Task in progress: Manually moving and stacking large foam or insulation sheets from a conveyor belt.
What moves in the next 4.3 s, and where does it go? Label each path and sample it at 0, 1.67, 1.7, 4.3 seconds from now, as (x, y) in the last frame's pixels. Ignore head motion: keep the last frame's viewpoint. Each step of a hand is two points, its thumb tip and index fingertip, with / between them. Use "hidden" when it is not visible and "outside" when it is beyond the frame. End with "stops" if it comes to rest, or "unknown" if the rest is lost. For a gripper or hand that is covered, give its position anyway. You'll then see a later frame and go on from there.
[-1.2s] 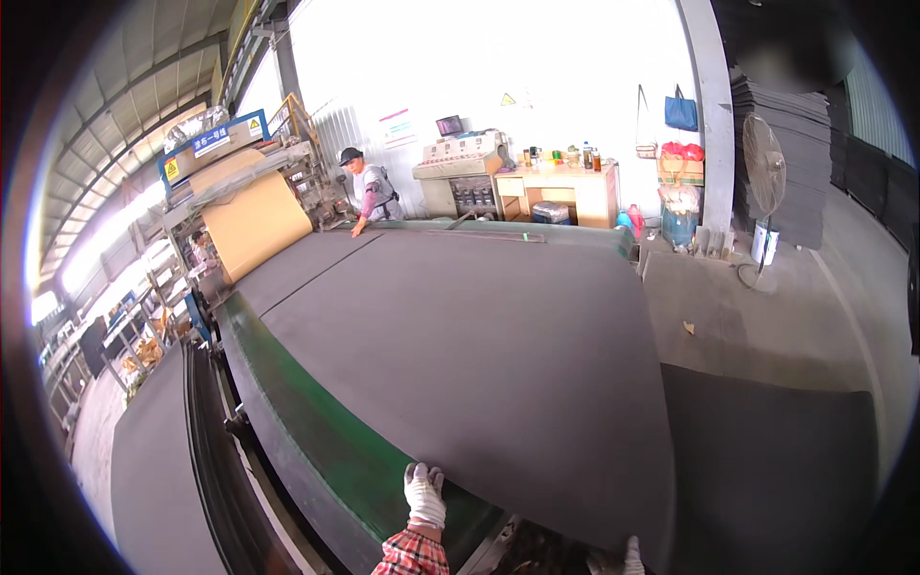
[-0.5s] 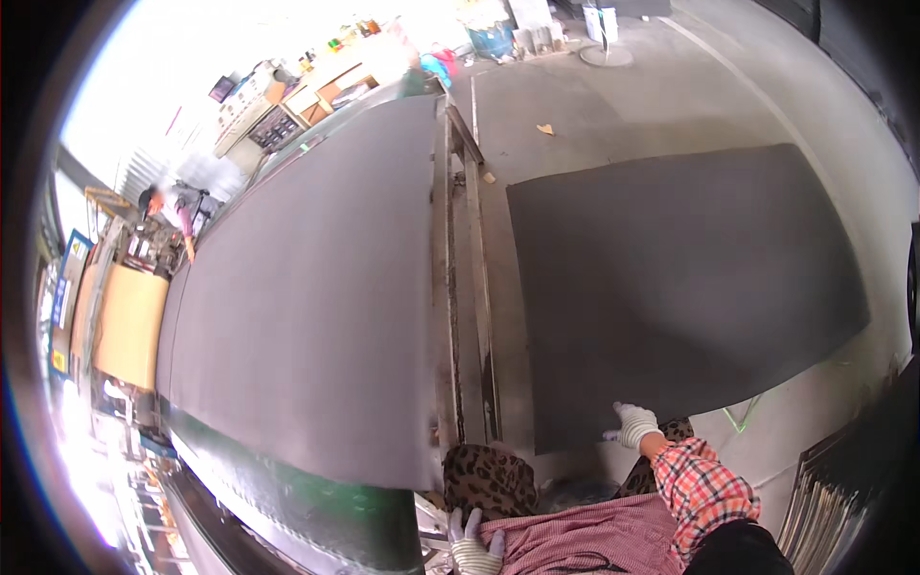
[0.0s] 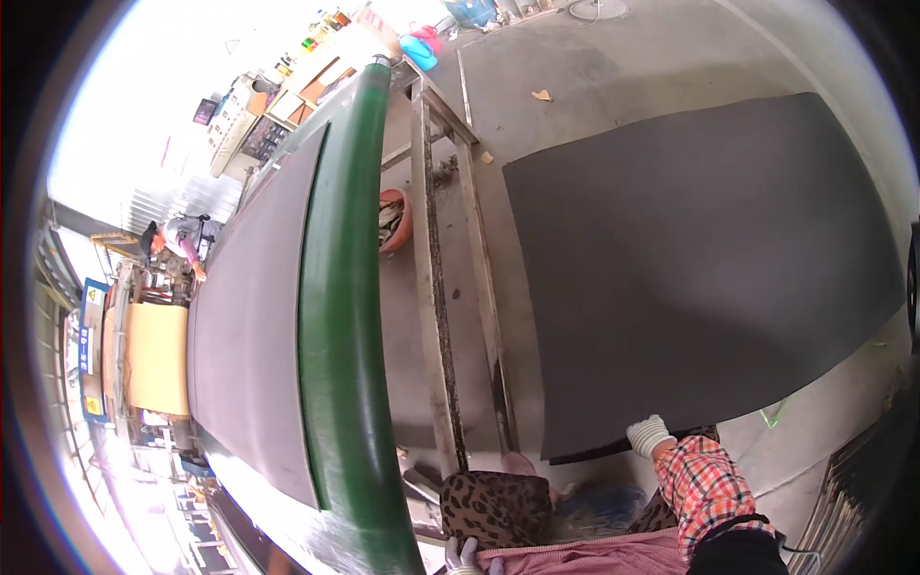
dark gray foam sheet: (697, 266) (193, 551) (187, 541) (176, 399)
dark gray foam sheet: hidden (854, 354) (854, 354) (695, 272)
left hand: (501, 559)/(474, 541) (354, 486)/(364, 469) (351, 481)/(360, 465) (619, 444)/(636, 424)
right hand: (640, 437)/(641, 434) (722, 502)/(687, 472) (742, 491)/(712, 462) (737, 371)/(718, 361)

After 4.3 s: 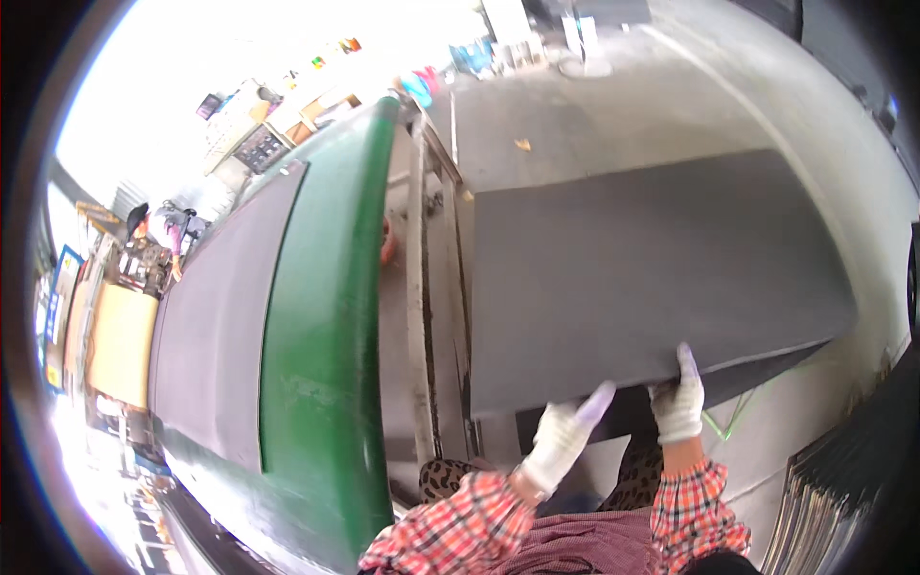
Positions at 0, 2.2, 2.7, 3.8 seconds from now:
dark gray foam sheet: (647, 273) (316, 339) (320, 330) (334, 226)
dark gray foam sheet: (726, 381) (726, 381) (726, 381) (656, 290)
left hand: (592, 414)/(606, 388) (374, 458)/(344, 444) (334, 474)/(307, 461) (474, 537)/(460, 512)
right hand: (686, 353)/(671, 351) (649, 453)/(629, 427) (510, 493)/(500, 477) (625, 419)/(616, 428)

